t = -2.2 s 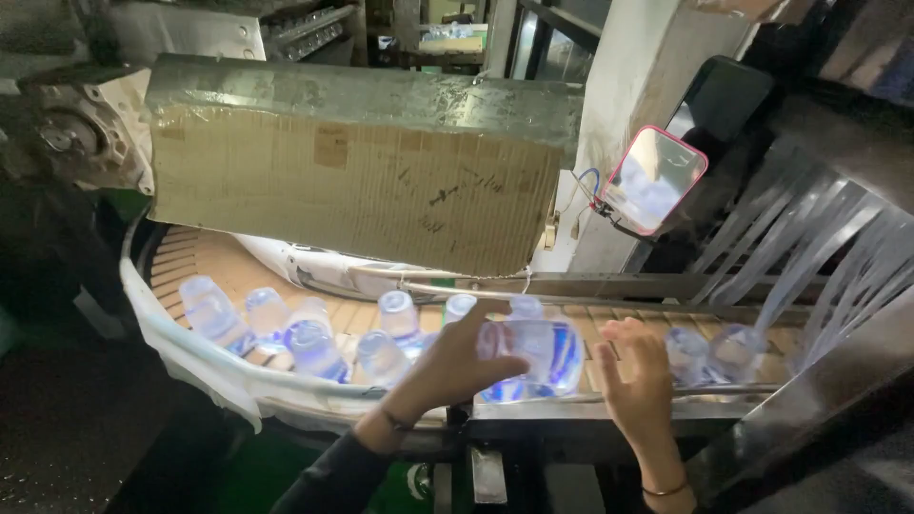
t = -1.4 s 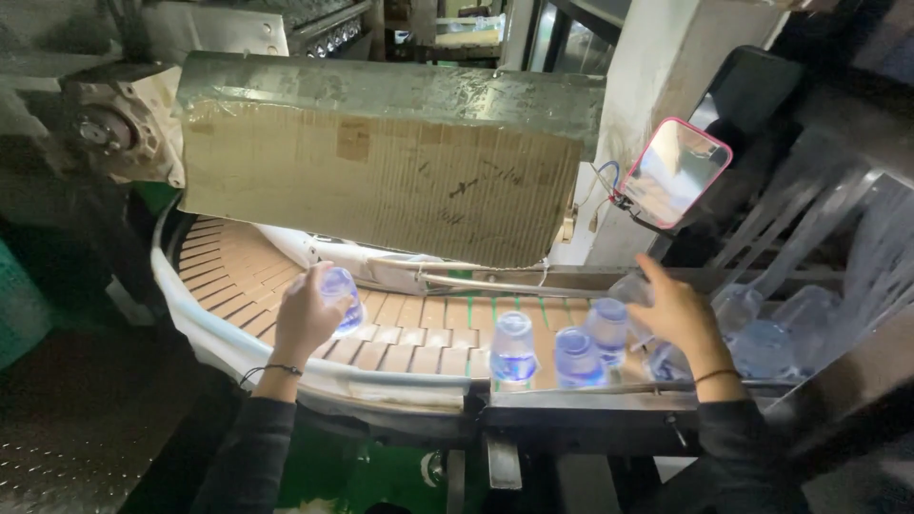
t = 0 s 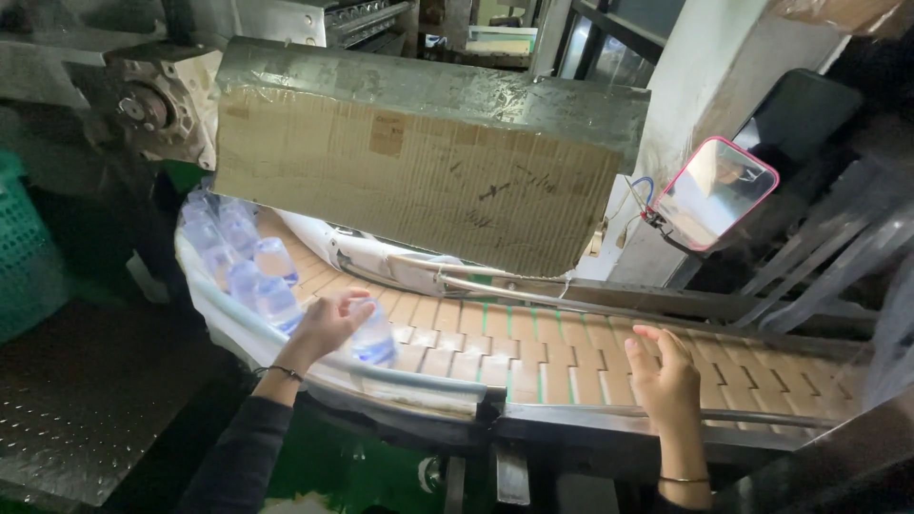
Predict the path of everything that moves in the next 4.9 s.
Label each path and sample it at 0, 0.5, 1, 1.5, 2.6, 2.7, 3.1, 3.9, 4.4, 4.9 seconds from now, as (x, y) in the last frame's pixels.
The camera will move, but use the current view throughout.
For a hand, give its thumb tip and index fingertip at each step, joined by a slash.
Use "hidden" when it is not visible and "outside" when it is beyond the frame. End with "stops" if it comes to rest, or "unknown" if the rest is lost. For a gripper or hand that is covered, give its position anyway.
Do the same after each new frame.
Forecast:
clear water cup with blue lid: hidden hidden (255, 284) (418, 334) (538, 349) (538, 349) (538, 349) hidden hidden hidden
left hand: (373, 307)/(370, 297) (399, 317)/(383, 307) (303, 290)/(302, 285) (436, 346)/(419, 331) (454, 338)/(433, 309) (423, 327)/(406, 300) (290, 299)/(251, 279) (319, 278)/(301, 272) (290, 274)/(287, 279) (311, 278)/(307, 283)
right hand: (633, 344)/(636, 333) (642, 335)/(639, 330) (652, 327)/(653, 328) (674, 330)/(667, 339) (636, 333)/(639, 336) (634, 333)/(633, 336) (630, 332)/(628, 335) (560, 350)/(560, 342) (554, 354)/(556, 355) (692, 359)/(731, 325)

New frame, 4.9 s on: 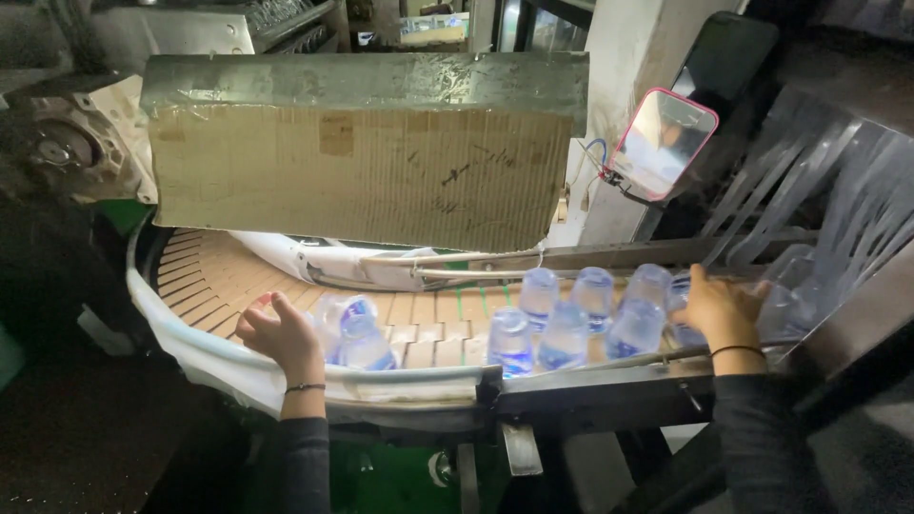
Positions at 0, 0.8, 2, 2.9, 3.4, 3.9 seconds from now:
right hand: (666, 314)/(697, 275) (645, 265)/(644, 254) (623, 321)/(619, 313) (596, 296)/(594, 292) (630, 304)/(642, 254) (632, 262)/(640, 257)

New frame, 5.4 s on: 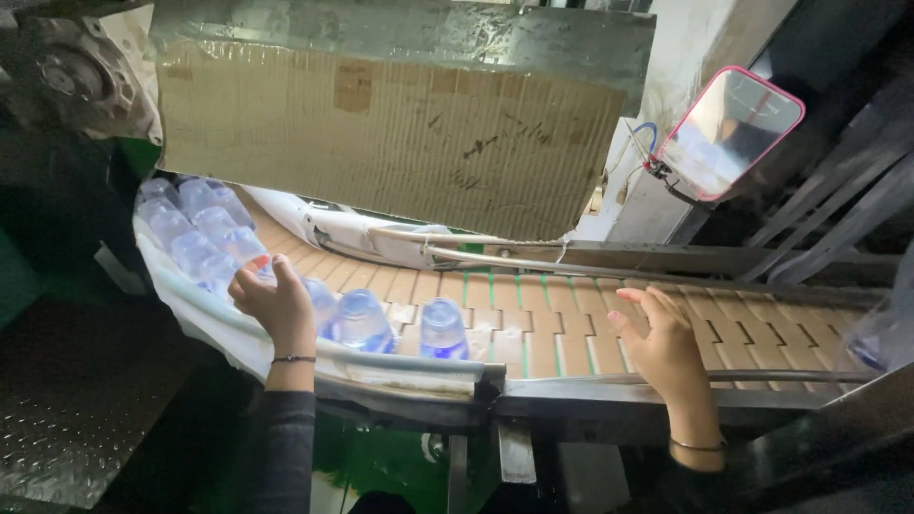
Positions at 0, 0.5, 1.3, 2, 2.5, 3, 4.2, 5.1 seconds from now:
clear water cup with blue lid: hidden hidden (505, 297) (751, 246) (628, 296) (814, 312) hidden hidden
left hand: (280, 260)/(267, 264) (287, 259)/(274, 262) (284, 258)/(271, 262) (294, 263)/(286, 265) (298, 265)/(287, 267) (256, 273)/(232, 268) (258, 247)/(246, 247) (269, 246)/(258, 248)
right hand: (609, 312)/(618, 294) (677, 288)/(659, 284) (645, 285)/(650, 277) (735, 243)/(797, 224) (627, 300)/(637, 284) (618, 306)/(624, 293) (625, 295)/(623, 295) (644, 290)/(653, 248)

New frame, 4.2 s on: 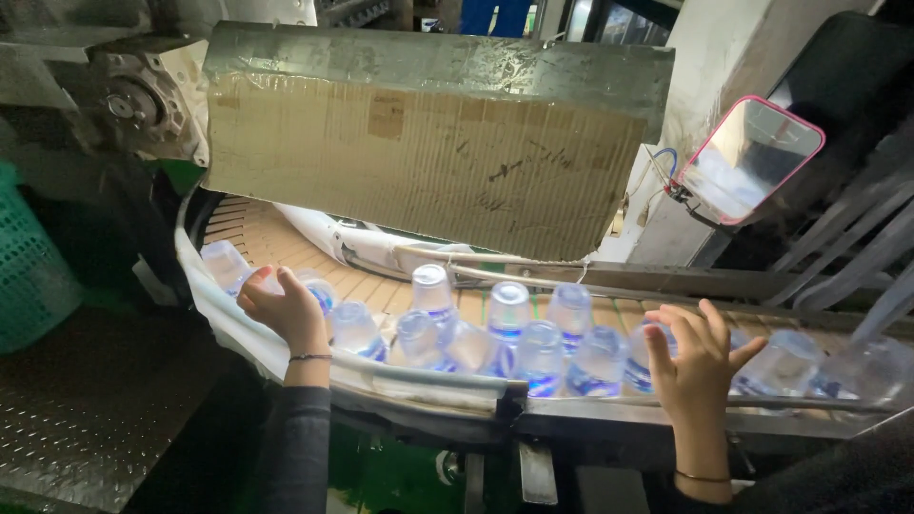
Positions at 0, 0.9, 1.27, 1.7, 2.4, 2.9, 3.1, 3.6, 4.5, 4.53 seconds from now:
clear water cup with blue lid: hidden (677, 314) (703, 319) (736, 334) hidden hidden hidden hidden hidden hidden
clear water cup with blue lid: hidden hidden hidden hidden hidden (470, 339) (566, 355) (863, 286) (589, 320) (589, 320)
left hand: (280, 273)/(268, 273) (291, 272)/(280, 274) (286, 275)/(277, 276) (312, 269)/(298, 268) (412, 327)/(405, 313) (332, 306)/(328, 304) (351, 295)/(350, 294) (323, 296)/(314, 286) (522, 358)/(532, 338) (507, 355)/(516, 336)
right hand: (650, 331)/(647, 330) (669, 324)/(679, 280) (691, 311)/(747, 288) (640, 323)/(652, 311) (617, 332)/(618, 328) (631, 328)/(647, 309) (561, 339)/(570, 315) (827, 277)/outside (582, 390)/(574, 340) (596, 390)/(589, 338)

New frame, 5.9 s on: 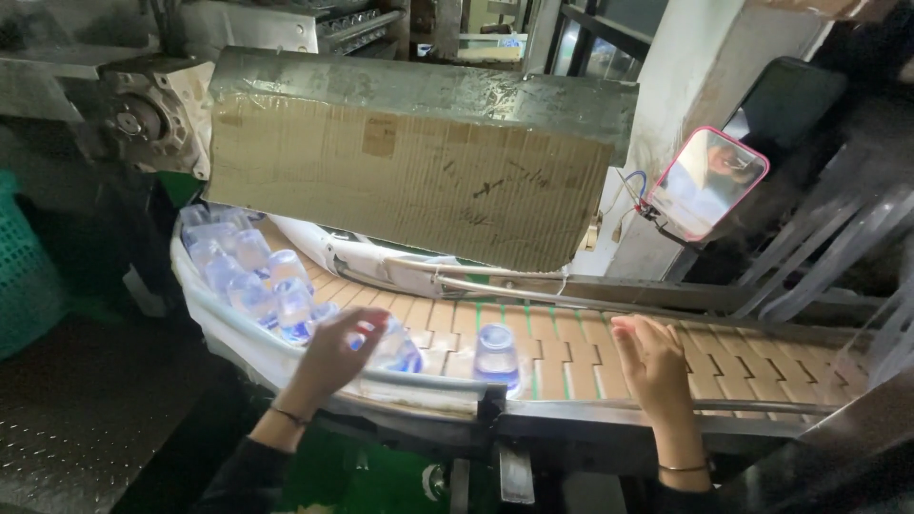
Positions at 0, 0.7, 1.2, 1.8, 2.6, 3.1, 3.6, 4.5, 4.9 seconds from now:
clear water cup with blue lid: hidden hidden hidden hidden hidden hidden hidden (441, 320) (516, 306)
left hand: (382, 326)/(387, 315) (404, 367)/(417, 346) unknown
right hand: (614, 328)/(613, 322) (663, 328)/(646, 331) (684, 341)/(666, 345) (604, 339)/(623, 313) (636, 327)/(635, 326) (632, 324)/(632, 325) (638, 318)/(632, 323) (654, 321)/(641, 331) (652, 323)/(644, 335)

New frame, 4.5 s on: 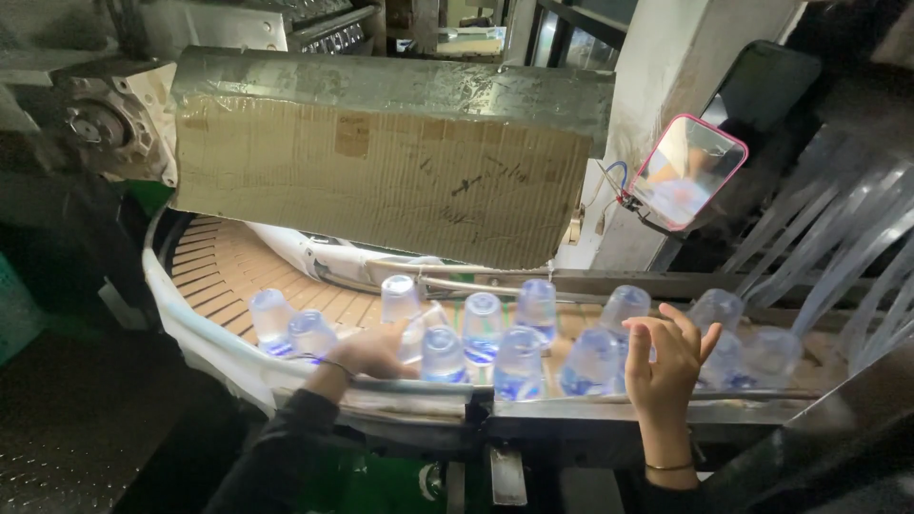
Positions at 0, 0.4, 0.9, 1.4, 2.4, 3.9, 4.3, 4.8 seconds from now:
clear water cup with blue lid: (420, 333) (493, 317) (399, 332) (570, 334) hidden hidden hidden hidden
left hand: (412, 368)/(420, 322) (494, 316)/(457, 257) (393, 318)/(371, 291) (223, 312)/(197, 298) (262, 281)/(244, 273) (275, 287)/(267, 289) stops
right hand: (638, 326)/(626, 335) (637, 328)/(630, 340) (620, 329)/(617, 338) (605, 333)/(605, 336) (597, 337)/(605, 331) (574, 347)/(597, 311) (602, 332)/(614, 313) (597, 335)/(604, 324)

